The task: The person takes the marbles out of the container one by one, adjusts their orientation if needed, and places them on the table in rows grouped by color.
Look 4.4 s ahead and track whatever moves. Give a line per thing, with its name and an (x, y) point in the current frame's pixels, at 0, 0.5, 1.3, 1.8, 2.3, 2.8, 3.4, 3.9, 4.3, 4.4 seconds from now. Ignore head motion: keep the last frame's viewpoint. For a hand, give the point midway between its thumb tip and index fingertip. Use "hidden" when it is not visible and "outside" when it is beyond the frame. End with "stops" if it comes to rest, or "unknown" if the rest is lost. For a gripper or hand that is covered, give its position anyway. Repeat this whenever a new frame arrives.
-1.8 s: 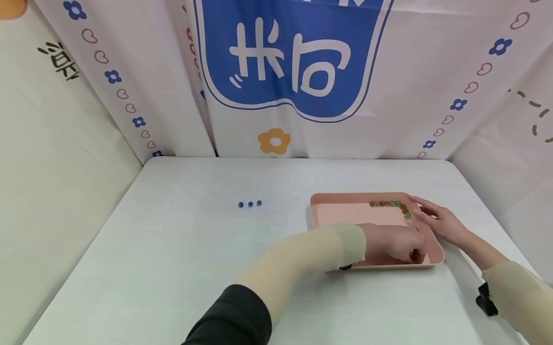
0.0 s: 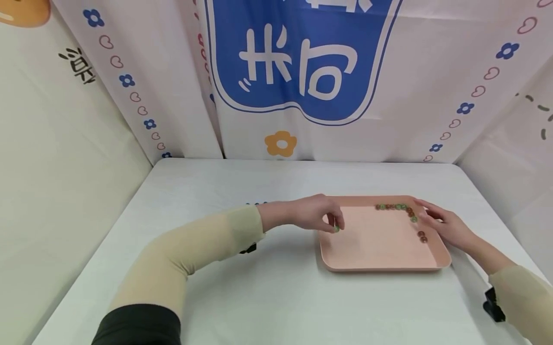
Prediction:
green glass marble: (337, 229) (314, 229) (262, 224) (242, 217) (247, 215) stops
left hand: (331, 231) (308, 231) (256, 225) (236, 218) (240, 215) (239, 215) (259, 198) (326, 201) (360, 206) (371, 204)
right hand: (409, 206) (408, 206) (409, 206) (408, 205) (409, 206) (413, 205) (427, 237) stops

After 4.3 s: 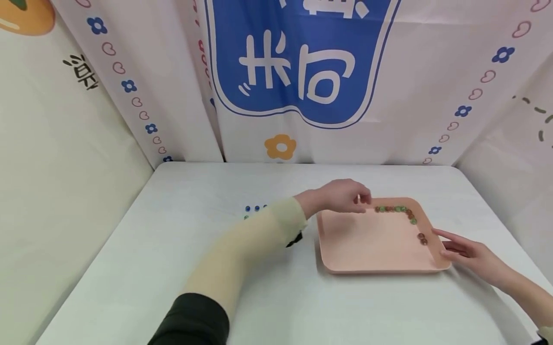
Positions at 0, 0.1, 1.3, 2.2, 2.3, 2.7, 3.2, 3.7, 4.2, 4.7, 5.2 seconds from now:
green glass marble: (383, 209) (383, 209) (383, 210) (383, 214) (384, 214) (388, 211) (371, 214) (329, 210) (289, 208) (263, 201) (256, 207)
left hand: (359, 208) (370, 206) (377, 215) (378, 218) (379, 216) (382, 213) (365, 217) (324, 214) (285, 211) (257, 203) (249, 208)

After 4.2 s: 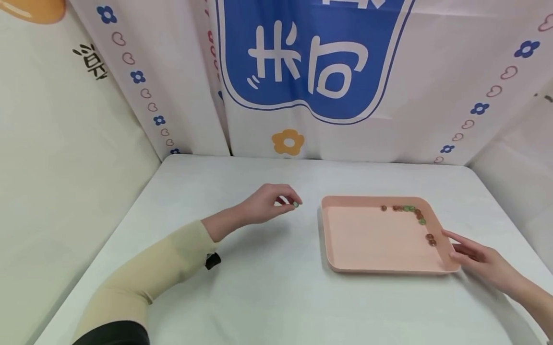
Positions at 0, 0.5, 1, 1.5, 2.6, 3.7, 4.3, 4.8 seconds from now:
green glass marble: (296, 204) (270, 197) (262, 203) (263, 209) (261, 214) stops
left hand: (291, 207) (263, 198) (255, 203) (256, 209) (259, 202) (370, 207) (397, 213) (400, 215)

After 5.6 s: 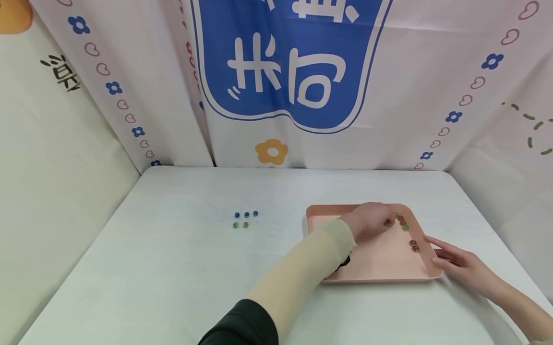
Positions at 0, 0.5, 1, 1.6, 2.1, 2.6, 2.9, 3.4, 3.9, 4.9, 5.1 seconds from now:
green glass marble: (388, 222) (386, 225) (389, 220) (364, 223) (326, 224) (285, 214) (266, 212) (256, 219) (256, 223) stops
left hand: (379, 225) (382, 225) (382, 222) (360, 226) (322, 226) (280, 216) (261, 214) (249, 220) (248, 226) (271, 210) (292, 213)

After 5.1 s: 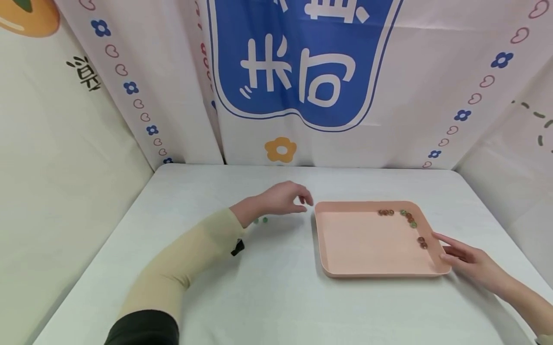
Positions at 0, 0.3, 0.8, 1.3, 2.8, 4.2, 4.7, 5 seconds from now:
green glass marble: (413, 225) (413, 225) (413, 225) (413, 225) (407, 229) (377, 224) (352, 231) (332, 226)
left hand: (301, 209) (331, 213) (361, 213) (384, 221) (397, 230) (372, 226) (346, 233) (327, 228)

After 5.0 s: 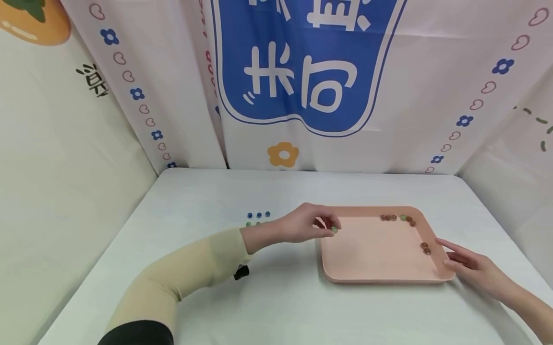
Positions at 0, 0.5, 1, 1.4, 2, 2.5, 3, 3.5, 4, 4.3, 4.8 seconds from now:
green glass marble: (334, 230) (301, 215) (281, 215) (280, 222) stops
left hand: (329, 232) (295, 217) (274, 217) (272, 224) (271, 225) (279, 205) (318, 209) (359, 212) (388, 213) (404, 223) (400, 224)

